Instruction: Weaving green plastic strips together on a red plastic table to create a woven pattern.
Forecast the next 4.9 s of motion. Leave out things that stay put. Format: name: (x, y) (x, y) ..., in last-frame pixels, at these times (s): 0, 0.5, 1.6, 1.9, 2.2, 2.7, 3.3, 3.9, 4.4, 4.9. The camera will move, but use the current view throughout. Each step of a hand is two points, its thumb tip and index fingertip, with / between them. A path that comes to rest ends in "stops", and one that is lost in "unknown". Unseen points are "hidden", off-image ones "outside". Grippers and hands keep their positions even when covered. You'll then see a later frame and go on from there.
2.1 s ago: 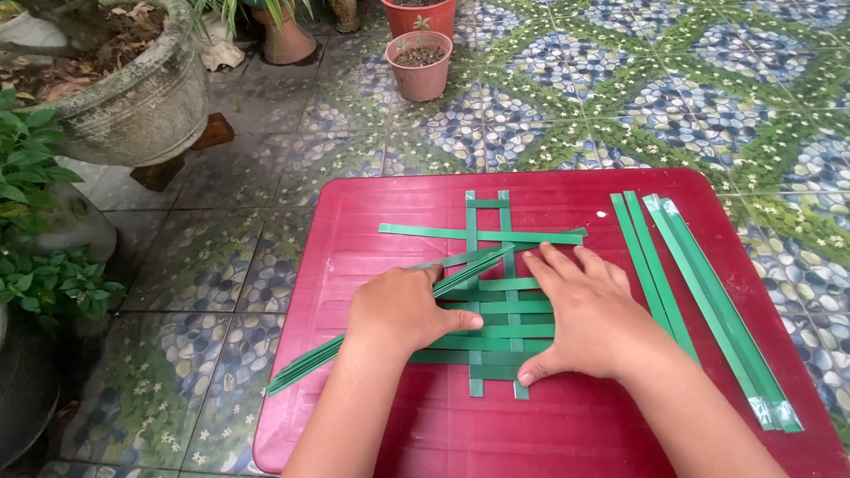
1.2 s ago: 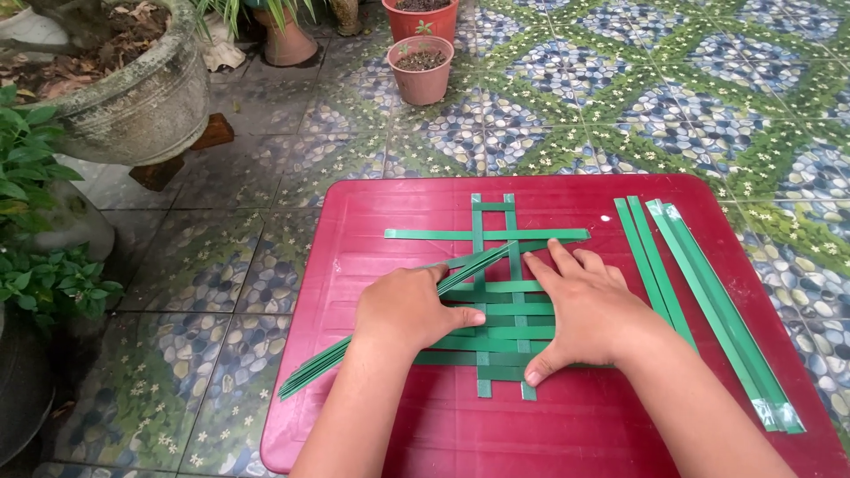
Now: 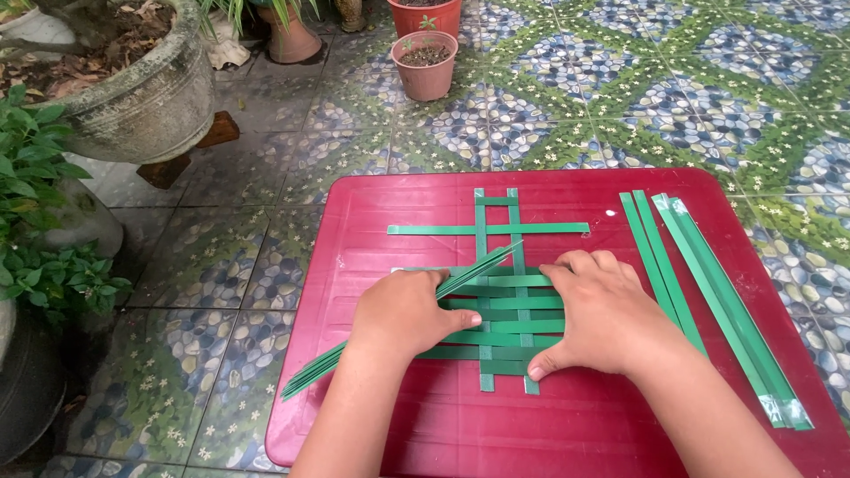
bundle of green plastic strips: (402, 316) (428, 337) (416, 303) (416, 271) (422, 277) (432, 286) (431, 300) (430, 315) (428, 355) (400, 375)
woven green strip lattice: (503, 317) (503, 315) (506, 314) (506, 314) (507, 313) (508, 314) (509, 315) (512, 331) (514, 369) (520, 380)
green plastic strip: (489, 228) (489, 228) (489, 228) (489, 228) (494, 228) (506, 246) (510, 262) (512, 272) (515, 306) (511, 314)
dark green plastic strip: (494, 272) (490, 270) (509, 323) stops
left hand: (476, 318)/(441, 273) (497, 328)/(448, 267) (488, 301)/(447, 253) (489, 308)/(442, 227) (494, 325)/(449, 234) (496, 328)/(467, 249) (495, 321)/(469, 261) (497, 336)/(471, 277) (501, 382)/(470, 310) (472, 433)/(444, 307)
right hand: (525, 384)/(548, 272) (527, 379)/(543, 268) (530, 352)/(547, 249) (520, 343)/(543, 222) (507, 354)/(531, 234) (509, 347)/(547, 250) (511, 347)/(545, 264) (515, 362)/(547, 275) (516, 406)/(550, 309) (572, 410)/(581, 309)

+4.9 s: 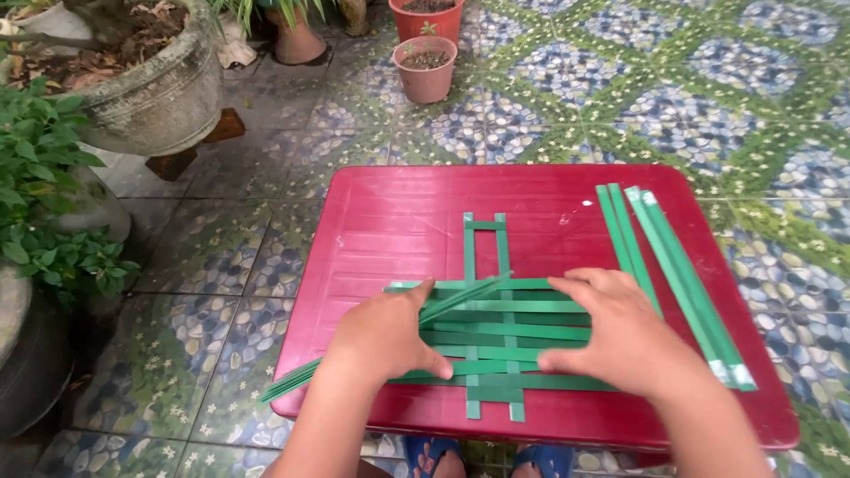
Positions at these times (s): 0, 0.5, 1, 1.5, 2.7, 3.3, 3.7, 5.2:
bundle of green plastic strips: (388, 332) (385, 334) (381, 334) (381, 334) (386, 325) (399, 323) (448, 338) (285, 251)
green plastic strip: (487, 284) (481, 279) (481, 280) (480, 281) (482, 280) (485, 279) (504, 275) (504, 275)
left hand: (448, 379)/(428, 276) (433, 376)/(426, 280) (433, 375)/(428, 281) (431, 373)/(427, 280) (437, 324)/(430, 280) (435, 318)/(433, 300) (475, 342)/(473, 349) (300, 237)/(299, 262)
right hand: (538, 365)/(550, 281) (550, 369)/(557, 284) (554, 354)/(559, 280) (551, 356)/(560, 284) (553, 336)/(559, 303) (554, 315)/(554, 287) (525, 319)/(531, 321) (502, 385)/(511, 326)

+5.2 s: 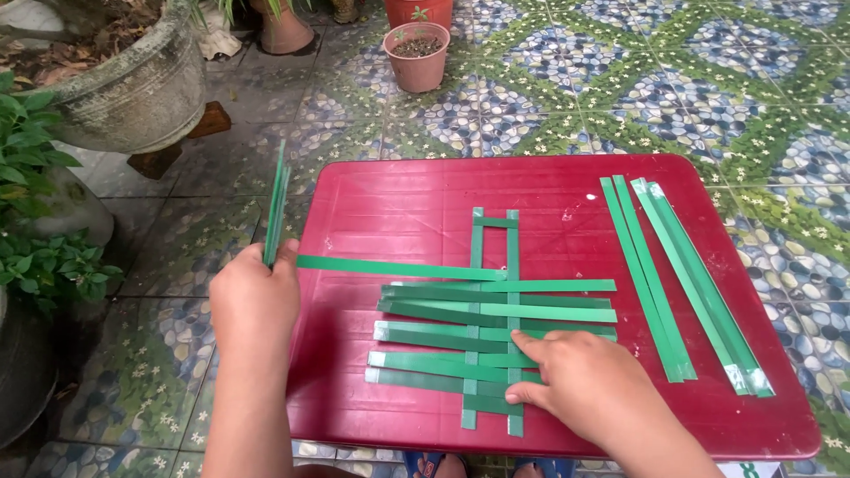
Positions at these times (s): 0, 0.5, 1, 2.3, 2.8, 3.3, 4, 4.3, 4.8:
bundle of green plastic strips: (270, 259) (282, 252) (288, 254) (384, 302) (472, 367) (472, 375) (464, 350) (417, 311) (453, 378)
green plastic strip: (396, 268) (404, 262) (410, 263) (515, 270) (508, 275) stops
light green plastic strip: hidden hidden hidden hidden hidden hidden hidden (588, 267) (663, 249)
left hand: (286, 243)/(286, 270) (296, 235)/(291, 268) (305, 235)/(297, 272) (419, 285)/(410, 285) (507, 410)/(511, 343) (519, 413)/(508, 347) (497, 356)/(450, 351) (415, 321)/(430, 293) (504, 435)/(490, 361)
right hand: (507, 397)/(515, 332) (516, 393)/(521, 335) (498, 385)/(530, 288) (525, 349)/(558, 274) (527, 350)/(533, 281) (519, 348)/(530, 283) (588, 324)/(556, 310) (730, 222)/(713, 213) (801, 217)/(784, 216)

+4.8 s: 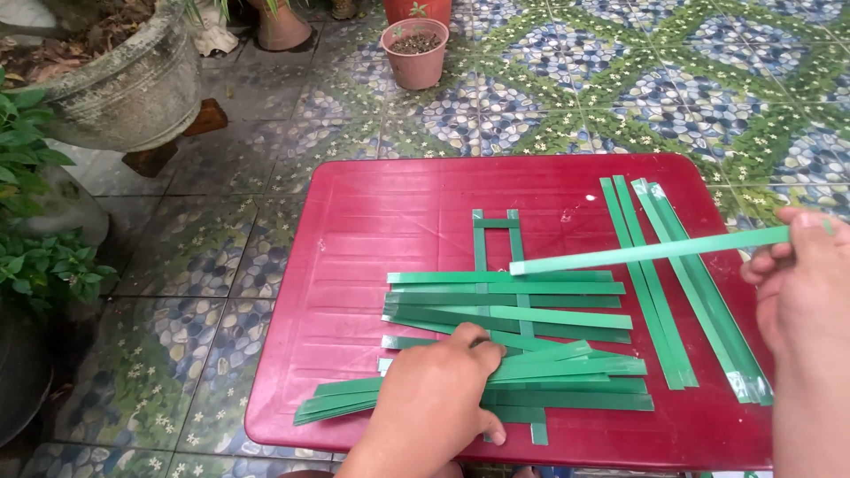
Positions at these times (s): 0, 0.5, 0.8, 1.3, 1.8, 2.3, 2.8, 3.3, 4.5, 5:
light green plastic strip: (664, 250) (574, 252) (500, 264) (486, 264) (486, 264) (486, 264) (485, 264) (485, 265) (488, 264) (492, 267)
left hand: (500, 441)/(487, 365) (493, 442)/(482, 378) (496, 441)/(483, 375) (497, 437)/(484, 375) (500, 439)/(474, 386) (499, 439)/(473, 370) (496, 441)/(476, 379) (496, 439)/(479, 384) (494, 441)/(477, 383) (504, 437)/(482, 387)
right hand: (806, 218)/(789, 217) (663, 233)/(672, 214) (585, 247)/(582, 233) (561, 323)/(573, 309) (560, 323)/(576, 315) (566, 338)/(579, 328) (572, 291)/(574, 275) (559, 295)/(565, 263) (519, 306)/(515, 266) (553, 281)/(541, 251)

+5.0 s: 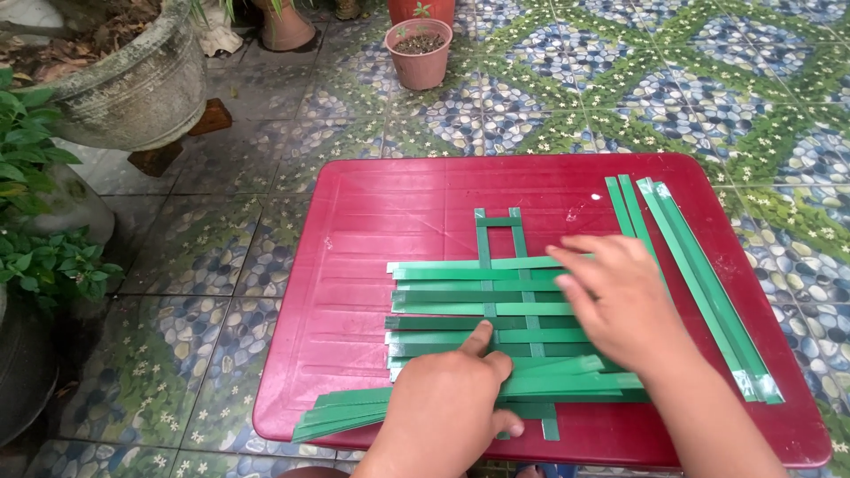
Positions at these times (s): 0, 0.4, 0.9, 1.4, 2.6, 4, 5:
bundle of green plastic strips: (462, 396) (452, 365) (429, 334) (350, 310) (325, 285) (371, 288) (442, 308)
dark green plastic strip: hidden hidden (489, 307) (508, 288) (503, 257) (509, 253) (502, 255)
left hand: (514, 434)/(491, 385) (472, 364)/(460, 363) (448, 342)/(433, 337) (398, 310)/(394, 319) (372, 270)/(369, 271) (414, 257)/(398, 253) (490, 295)/(464, 261)
right hand: (562, 279)/(550, 249) (607, 349)/(549, 318) (597, 271)/(588, 276) (627, 252)/(620, 257) (650, 248)/(638, 247) (522, 403)/(534, 344) (522, 404)/(535, 344)

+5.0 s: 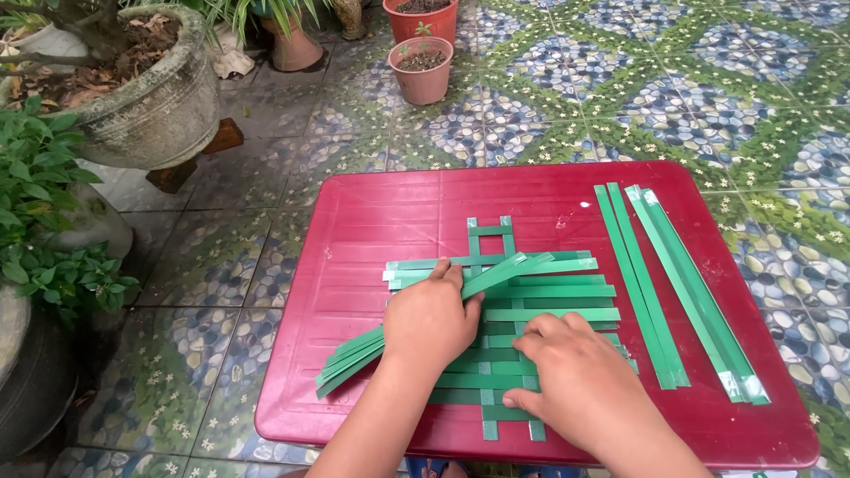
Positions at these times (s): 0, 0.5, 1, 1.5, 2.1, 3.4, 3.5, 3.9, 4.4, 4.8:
bundle of green plastic strips: (432, 312) (469, 306) (469, 305) (470, 304) (472, 329) (442, 324) stops
dark green plastic strip: hidden hidden hidden hidden hidden (603, 230) (578, 239) (484, 253) stops
left hand: (477, 298)/(453, 267) (502, 316)/(499, 261) (503, 316)/(500, 267) (498, 314)/(498, 266) (496, 329)/(519, 296) (501, 353)/(472, 283) stops
right hand: (507, 403)/(520, 346) (508, 404)/(528, 357) (507, 404)/(526, 354) (508, 403)/(527, 356) (601, 306)/(569, 274) (690, 210)/(704, 184) (665, 222)/(673, 200) (572, 246)/(576, 237) (542, 262)/(530, 246) (558, 255)/(548, 245)

